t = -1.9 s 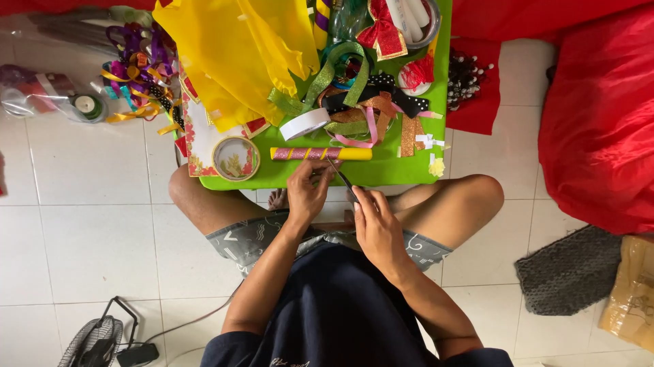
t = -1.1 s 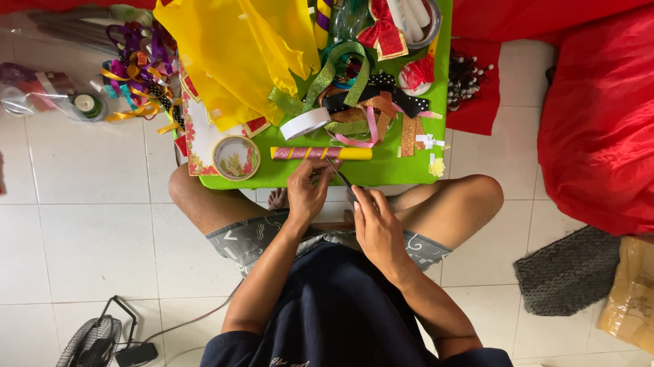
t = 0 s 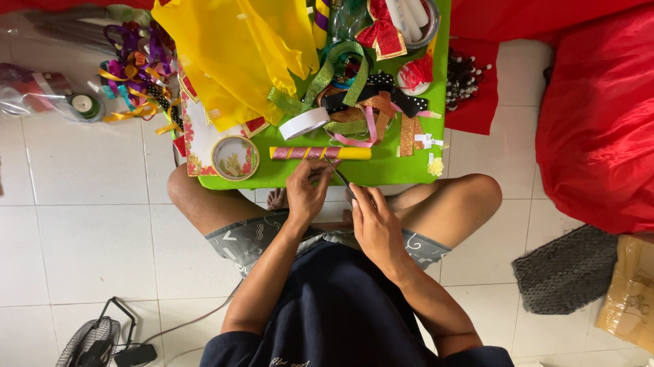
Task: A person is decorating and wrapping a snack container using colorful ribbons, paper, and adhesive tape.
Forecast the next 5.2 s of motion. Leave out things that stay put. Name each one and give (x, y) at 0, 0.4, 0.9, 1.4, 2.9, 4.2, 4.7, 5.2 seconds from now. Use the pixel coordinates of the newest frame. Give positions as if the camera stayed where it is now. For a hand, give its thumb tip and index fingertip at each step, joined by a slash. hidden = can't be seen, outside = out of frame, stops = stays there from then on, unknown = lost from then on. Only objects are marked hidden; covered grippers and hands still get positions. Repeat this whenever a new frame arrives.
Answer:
pink glitter ribbon: (330, 165) (330, 165) (331, 165) (332, 161) (343, 173) stops
black and yellow utility knife: (346, 182) (348, 185) (350, 186) (402, 175) (403, 163) stops
left hand: (328, 168)/(329, 164) (328, 168)/(329, 164) (329, 169)/(328, 164) (332, 166)/(329, 162) (344, 193)/(340, 183) (346, 184)/(337, 178) stops
right hand: (354, 202)/(349, 184) (357, 203)/(351, 185) (359, 205)/(352, 187) (401, 182)/(403, 163) (356, 186)/(357, 178) (351, 184)/(351, 178) (354, 183)/(358, 174) (353, 186)/(355, 180)

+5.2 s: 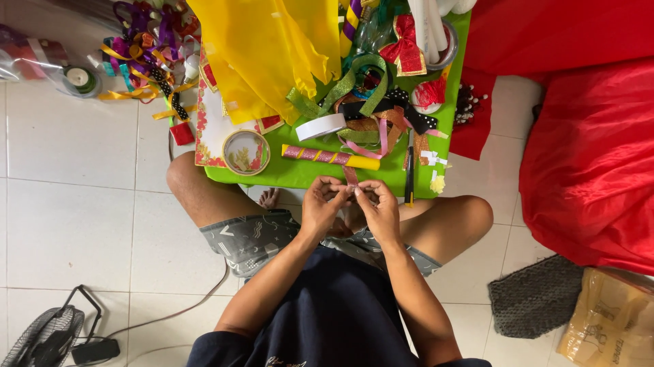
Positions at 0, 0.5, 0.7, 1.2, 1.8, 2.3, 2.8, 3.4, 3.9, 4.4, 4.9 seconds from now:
right hand: (357, 192)/(359, 186) (359, 193)/(358, 187) (359, 193)/(357, 188) (355, 191)/(357, 189) (354, 189)/(356, 187) (353, 190)/(356, 187) (354, 190)/(356, 187) (353, 190)/(356, 188) (354, 190)/(356, 187) (354, 191)/(355, 188) (367, 202)/(366, 200)

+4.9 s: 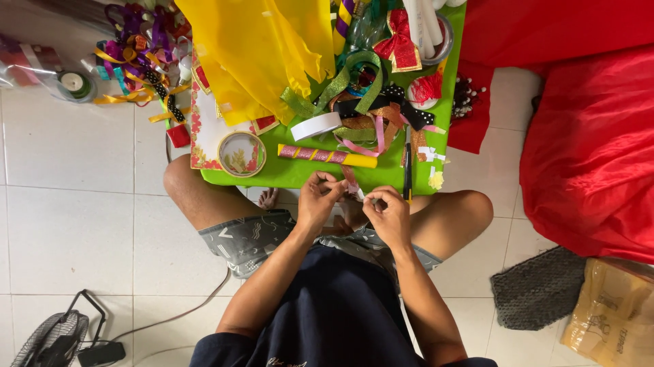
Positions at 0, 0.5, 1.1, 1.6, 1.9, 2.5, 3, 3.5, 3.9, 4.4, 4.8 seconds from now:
yellow tube wrapped in pink ribbon: (327, 156) (327, 156) (325, 144) (324, 141) (329, 145) (345, 164) (341, 165) (338, 153) (339, 151) (336, 152) (333, 151)
pink glitter ribbon: (349, 179) (346, 177) (344, 170) (343, 165) (350, 167) (361, 171) (355, 166) (368, 171) (369, 170) (371, 173) (380, 165)
small white tape backing scrap: (361, 195) (408, 168) hidden hidden hidden hidden hidden hidden hidden hidden hidden
left hand: (346, 183)/(335, 182) (342, 183)/(330, 181) (323, 155)/(338, 149) (327, 141)/(332, 139) (332, 149)/(339, 145) (345, 183)/(361, 172) (339, 178)/(355, 164) (338, 167)/(353, 148) (341, 163)/(352, 152) (331, 159)/(354, 154) (330, 159)/(349, 153)
right hand: (367, 201)/(365, 200) (423, 175)/(421, 170) (357, 183)/(357, 167) (378, 186)/(378, 166) (389, 179)/(391, 163) (369, 174)/(370, 163) (365, 170)/(367, 159) (372, 177)/(361, 178) (374, 175)/(365, 178) (385, 157)/(374, 164) (413, 154)/(384, 160)

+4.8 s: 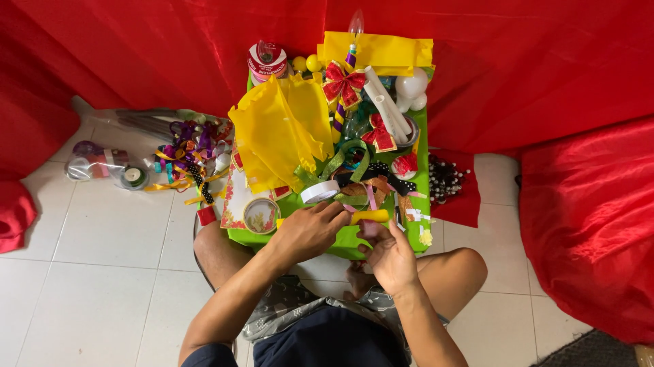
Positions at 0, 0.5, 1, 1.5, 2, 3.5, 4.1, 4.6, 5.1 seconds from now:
yellow tube wrapped in pink ribbon: (333, 219) (332, 225) (330, 233) (329, 243) (308, 240) (365, 254) (370, 261) (364, 256) (363, 254)
pink glitter ribbon: (369, 228) (366, 219) (365, 227) (364, 240) (344, 235) (374, 235) (368, 237) (363, 232) (361, 231)
left hand: (330, 223)/(343, 218) (334, 228)/(340, 225) (354, 235)/(338, 233) (353, 251)/(334, 243) (332, 244)/(320, 239) (350, 260)/(345, 237) (346, 237)/(342, 229) (357, 240)/(355, 235) (355, 236)/(353, 231)
right hand: (395, 222)/(373, 226) (383, 241)/(362, 223) (379, 260)/(370, 252) (339, 223)/(343, 212) (392, 225)/(371, 224) (388, 225)/(380, 219) (372, 238)/(364, 226) (370, 230)/(363, 217) (367, 231)/(362, 218)

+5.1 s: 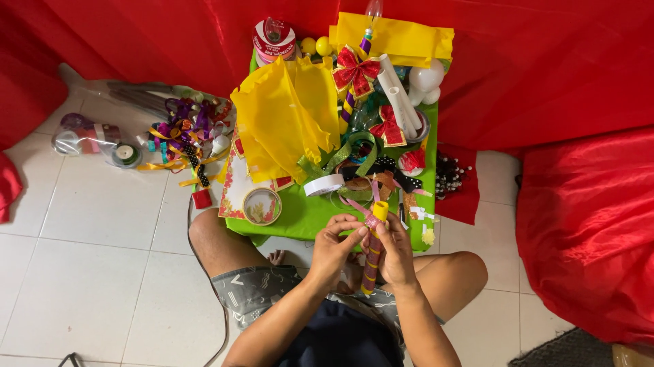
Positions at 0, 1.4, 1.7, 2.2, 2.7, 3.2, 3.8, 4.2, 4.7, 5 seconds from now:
yellow tube wrapped in pink ribbon: (374, 248) (370, 252) (371, 254) (372, 254) (373, 254) (369, 260) (372, 267) (373, 263) (352, 252) (344, 253)
pink glitter ribbon: (373, 224) (372, 233) (372, 235) (372, 235) (372, 232) (367, 236) (371, 248) (372, 243) (350, 235) (342, 235)
left hand: (367, 229)/(365, 223) (365, 229)/(363, 230) (365, 227)/(365, 231) (367, 229)/(366, 233) (368, 235)/(364, 228) (366, 235)/(359, 222) (374, 234)/(379, 231) (369, 228)/(378, 226) (326, 219)/(351, 222) (332, 220)/(345, 222)
right hand: (380, 225)/(374, 211) (385, 225)/(372, 212) (379, 229)/(370, 214) (375, 229)/(367, 217) (374, 227)/(363, 217) (373, 229)/(373, 224) (383, 239)/(378, 236) (381, 234)/(377, 230) (359, 222)/(355, 220) (350, 222)/(347, 221)

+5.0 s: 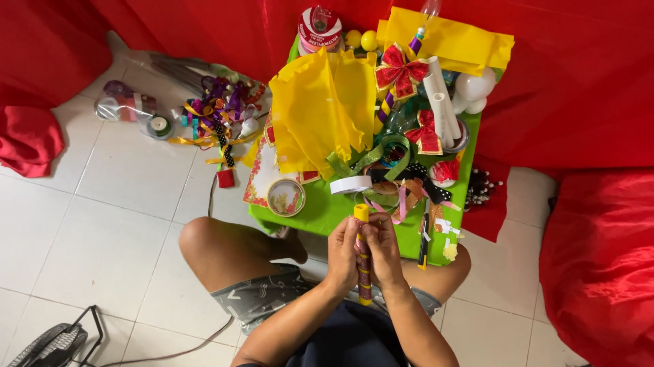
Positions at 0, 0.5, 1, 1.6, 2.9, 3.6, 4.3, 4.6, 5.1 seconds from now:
yellow tube wrapped in pink ribbon: (363, 255) (376, 257) (378, 257) (385, 259) (380, 220) (364, 216) (380, 217) stops
pink glitter ribbon: (363, 236) (376, 242) (378, 240) (386, 240) (373, 215) (366, 216) (385, 217) (384, 216) hidden
short black ribbon piece: (432, 191) (432, 191) (432, 191) (432, 191) (432, 191) (432, 191) (438, 181) (453, 171) (371, 217)
left hand: (355, 219)/(368, 222) (376, 219)/(384, 224) (376, 218)/(383, 225) (375, 219)/(386, 226) (344, 213)/(342, 189) (344, 222)/(347, 207) (346, 222)/(345, 204) (344, 220)/(343, 205) (369, 227)/(367, 217)
right hand: (373, 224)/(370, 221) (388, 228)/(385, 225) (390, 230)/(386, 226) (397, 230)/(394, 224) (386, 239)/(388, 219) (382, 226)/(386, 213) (435, 186)/(439, 182) (456, 179)/(458, 175) (386, 231)/(390, 226)

